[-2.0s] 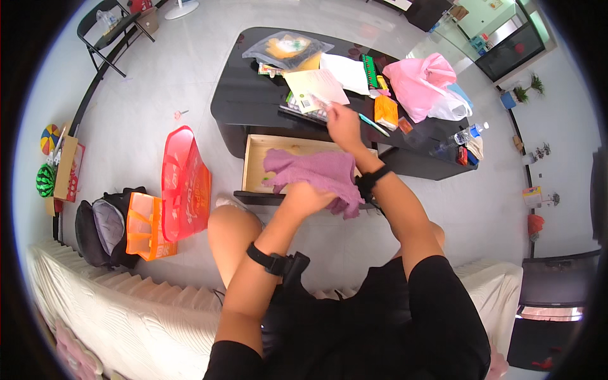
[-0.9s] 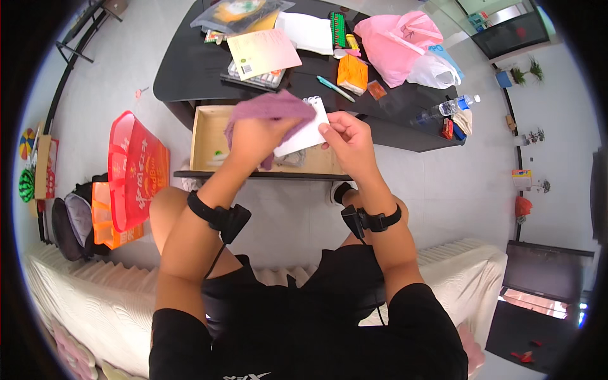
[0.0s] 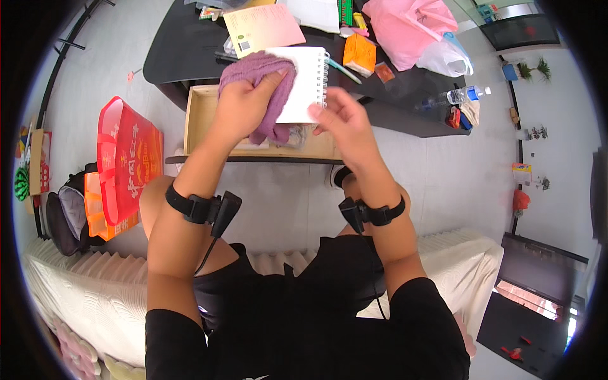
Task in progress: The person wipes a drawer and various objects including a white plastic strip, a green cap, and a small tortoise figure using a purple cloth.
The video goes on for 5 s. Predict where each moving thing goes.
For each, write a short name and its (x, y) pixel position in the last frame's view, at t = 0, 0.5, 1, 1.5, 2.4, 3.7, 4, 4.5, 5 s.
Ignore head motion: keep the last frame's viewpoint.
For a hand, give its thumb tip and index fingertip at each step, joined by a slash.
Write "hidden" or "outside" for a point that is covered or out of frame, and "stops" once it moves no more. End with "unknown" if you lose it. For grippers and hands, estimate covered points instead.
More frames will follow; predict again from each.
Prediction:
purple cloth: (260, 84) (291, 108) (283, 107) (290, 107) (296, 112) (307, 121) (301, 118) (296, 108) (295, 114)
small white spiral notebook: (299, 84) (324, 86) (312, 95) (327, 111) (334, 98) (337, 88) (340, 91) (328, 93) (321, 91)
left hand: (283, 71)/(285, 75) (310, 107)/(315, 102) (293, 93)/(292, 103) (311, 109)/(301, 94) (305, 101)/(314, 96) (307, 98)/(315, 92) (301, 94)/(308, 91) (306, 91)/(309, 93) (307, 97)/(307, 94)
right hand: (314, 106)/(311, 96) (335, 100)/(321, 94) (316, 106)/(315, 118) (328, 115)/(331, 128) (354, 91)/(345, 86) (365, 91)/(333, 74) (370, 88)/(338, 71) (336, 96)/(332, 78) (323, 109)/(326, 77)

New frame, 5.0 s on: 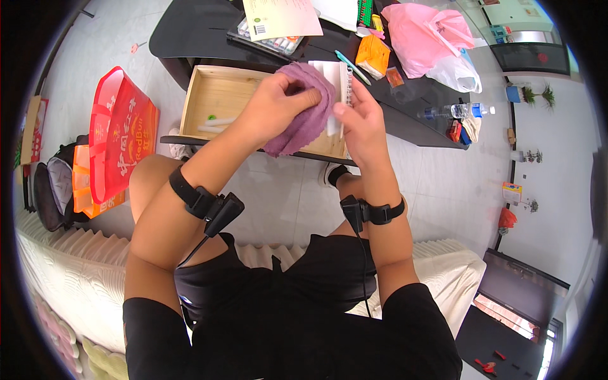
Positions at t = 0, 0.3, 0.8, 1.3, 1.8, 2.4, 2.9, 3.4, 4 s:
purple cloth: (304, 106) (296, 104) (287, 101) (277, 91) (288, 74) (211, 55) (203, 45) (209, 49) (260, 54)
small white spiral notebook: (333, 87) (336, 92) (365, 91) (308, 84) (320, 73) (330, 122) (320, 138) stops
pink and yellow booklet: (281, 17) (281, 17) (281, 17) (281, 17) (281, 17) (281, 17) (281, 17) (262, 3) outside
left hand: (319, 91)/(319, 88) (308, 84)/(312, 85) (296, 95)/(298, 75) (290, 76)/(296, 72) (297, 65)/(291, 68) (189, 25)/(217, 20) (170, 19)/(207, 15) (217, 33)/(234, 35) (295, 80)/(295, 41)
right hand: (334, 106)/(340, 74) (360, 96)/(340, 73) (359, 91)/(348, 78) (316, 95)/(327, 71) (333, 84)/(334, 77) (339, 123)/(348, 112) (337, 147)/(348, 139) (308, 38)/(331, 36) (318, 44)/(318, 32)

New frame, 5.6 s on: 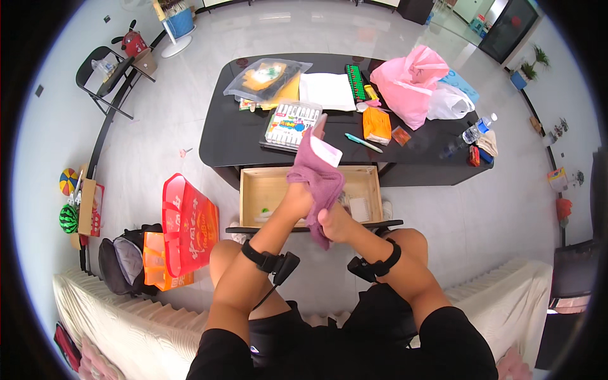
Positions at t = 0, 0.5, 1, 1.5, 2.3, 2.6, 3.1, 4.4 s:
purple cloth: (315, 179) (304, 175) (289, 172) (234, 153) (244, 148) (242, 151) (245, 151) (236, 148)
small white spiral notebook: (359, 209) (359, 209) (359, 209) (359, 209) (359, 209) (359, 209) (365, 210) (320, 214)
pink and yellow booklet: (326, 152) (310, 152) (325, 173) (347, 193) (346, 199) (323, 201) (317, 199) (317, 199)
left hand: (328, 186)/(327, 170) (313, 169)/(313, 161) (294, 161)/(294, 151) (252, 136)/(257, 142) (255, 143)/(265, 146) (255, 144)/(265, 147) (254, 151)/(264, 152) (253, 138)/(246, 134)
right hand: (323, 207)/(311, 174) (330, 165)/(329, 148) (359, 163)/(356, 150) (373, 181)/(374, 171) (380, 189)/(378, 185) (362, 205)/(359, 197) (372, 207)/(375, 199) (293, 154)/(291, 122)

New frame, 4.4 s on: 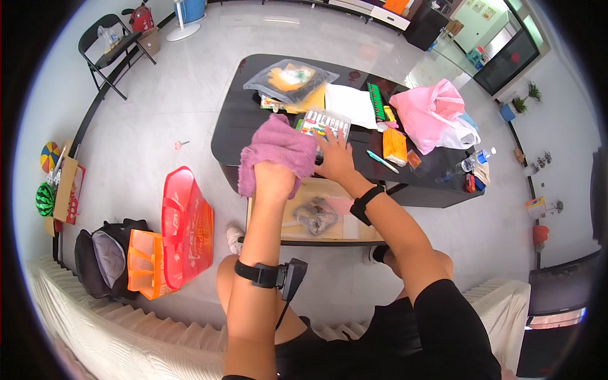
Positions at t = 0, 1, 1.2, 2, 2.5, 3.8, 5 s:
purple cloth: (278, 150) (262, 150) (262, 150) (355, 200) (359, 191) (350, 196) (340, 189)
clear case of markers: (325, 128) (326, 141) stops
tiny yellow plastic piece: hidden hidden (336, 138) (383, 181) (380, 185) hidden (359, 179)
left hand: (301, 143)/(291, 137) (262, 137)/(274, 127) (257, 137)/(268, 129) (367, 179)/(371, 177) (371, 184)/(373, 177) (356, 193)/(361, 190) (351, 178)/(351, 176)
right hand: (315, 166)/(319, 133) (329, 144)/(338, 131) (325, 143)/(328, 138) (390, 185)/(386, 180) (390, 189)/(383, 189) (370, 191)/(364, 183) (366, 184)/(359, 181)

